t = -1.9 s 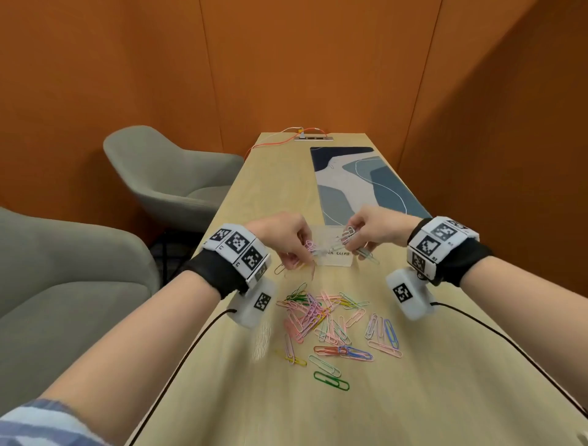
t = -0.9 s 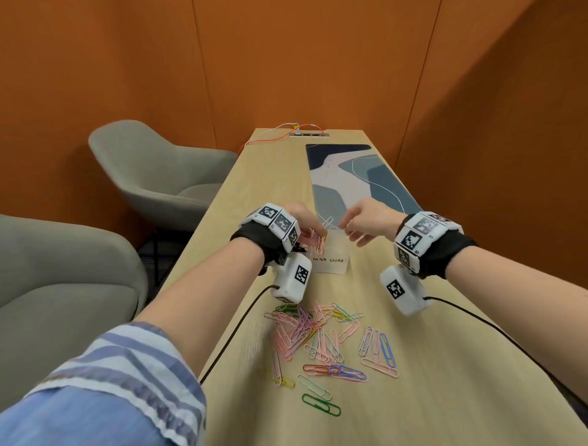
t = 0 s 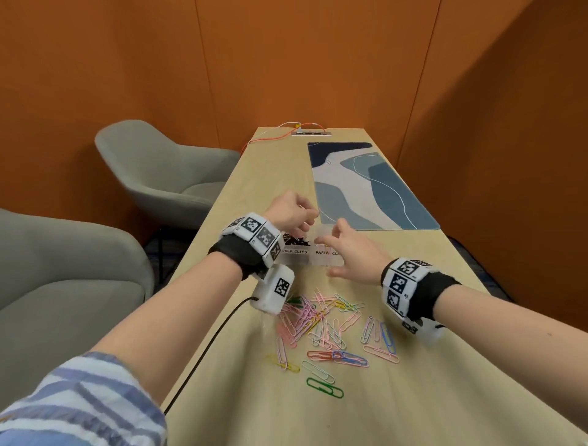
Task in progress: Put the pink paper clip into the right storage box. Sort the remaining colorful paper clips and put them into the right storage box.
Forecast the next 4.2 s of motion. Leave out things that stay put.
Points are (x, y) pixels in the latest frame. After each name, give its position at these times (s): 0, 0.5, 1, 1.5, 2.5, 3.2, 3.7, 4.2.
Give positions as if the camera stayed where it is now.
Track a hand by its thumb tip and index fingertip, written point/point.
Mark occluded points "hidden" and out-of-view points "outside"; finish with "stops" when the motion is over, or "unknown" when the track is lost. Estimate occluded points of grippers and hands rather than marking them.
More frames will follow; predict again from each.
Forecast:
bunch of mixed colorful paper clips: (308, 315) (308, 315) (315, 309) (313, 301) (317, 230) (331, 231) (330, 244) (330, 244)
left hand: (316, 212)/(315, 214) (282, 287)/(284, 282) (314, 336)/(314, 282) (297, 307)/(299, 294) (311, 238)/(307, 232) (324, 229)/(323, 227) (336, 220)/(331, 220) (300, 319)/(297, 299)
right hand: (326, 272)/(318, 243) (338, 225)/(333, 228) (325, 327)/(323, 291) (342, 297)/(331, 294) (344, 228)/(335, 229) (366, 250)/(358, 255) (371, 275)/(357, 275) (349, 314)/(329, 315)

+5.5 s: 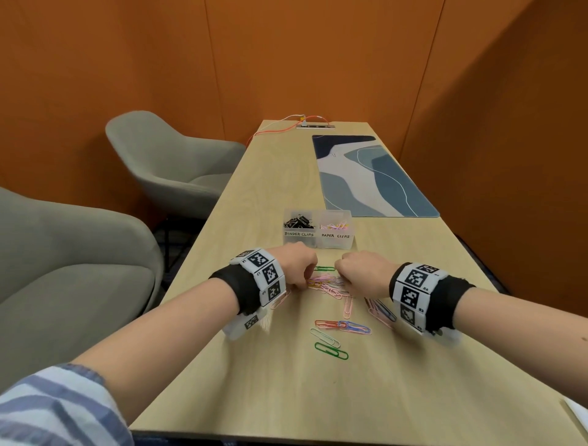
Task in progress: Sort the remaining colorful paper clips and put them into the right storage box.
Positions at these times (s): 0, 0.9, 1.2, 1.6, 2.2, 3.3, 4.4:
small bunch of mostly pink paper clips: (323, 283) (314, 232) (334, 223) stops
green paper clip: (324, 269) (324, 269) (324, 269) (324, 269) hidden (340, 207) hidden
left hand: (303, 284)/(305, 277) (298, 246)/(297, 237) (321, 232)/(317, 230) (333, 216)/(325, 217) (280, 296)/(276, 286) (283, 286)/(293, 278) (326, 279)/(329, 280)
right hand: (346, 276)/(347, 272) (339, 218)/(338, 219) (360, 221)/(355, 224) (335, 264)/(325, 258) (323, 284)/(321, 281) (344, 197)/(338, 199) (376, 292)/(367, 295)

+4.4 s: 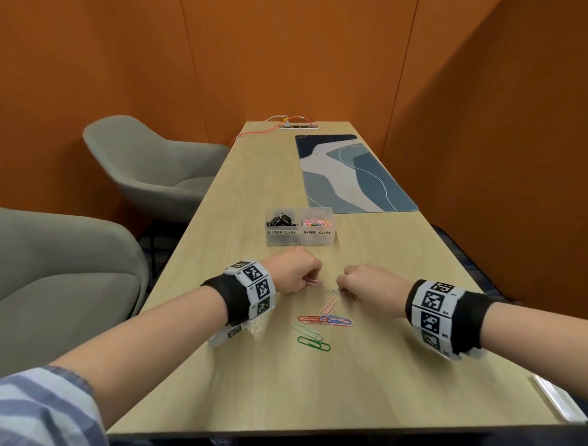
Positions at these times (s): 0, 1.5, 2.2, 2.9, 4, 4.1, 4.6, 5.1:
bunch of red and blue paper clips: (325, 320) (325, 320) (325, 320) (321, 300) (294, 272) (296, 272) (304, 239) (313, 212)
left hand: (308, 276)/(311, 276) (316, 214)/(310, 210) (324, 304)/(306, 293) (322, 290)/(320, 286) (292, 266)/(295, 264) (294, 266)/(296, 262) (307, 236)/(306, 235) (313, 214)/(309, 210)
right hand: (356, 285)/(349, 289) (355, 258)/(344, 257) (344, 296)/(346, 301) (367, 294)/(359, 294) (354, 295)/(356, 291) (359, 290)/(354, 290) (355, 278)/(348, 278) (340, 212)/(330, 207)

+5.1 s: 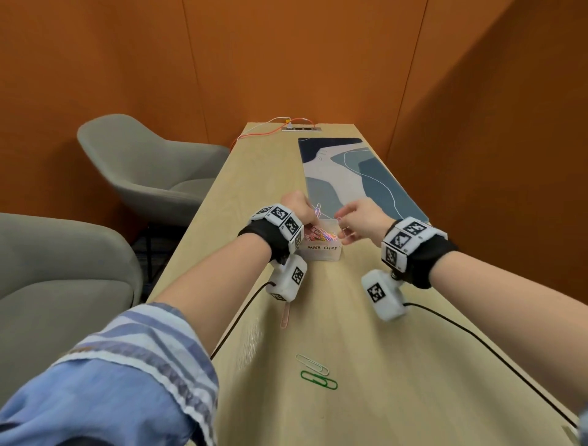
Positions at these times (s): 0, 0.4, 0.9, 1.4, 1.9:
bunch of red and blue paper clips: (318, 225) (316, 236) stops
pink paper clip: (286, 315) (286, 315) (293, 334) (300, 354) (335, 312)
left hand: (318, 227)/(313, 222) (319, 233)/(315, 231) (261, 253)/(261, 258) (265, 269)/(265, 276) (263, 274)/(260, 280)
right hand: (348, 226)/(336, 220) (336, 235)/(324, 236) (277, 336)/(298, 329) (323, 346)/(312, 347) (340, 276)/(336, 278)

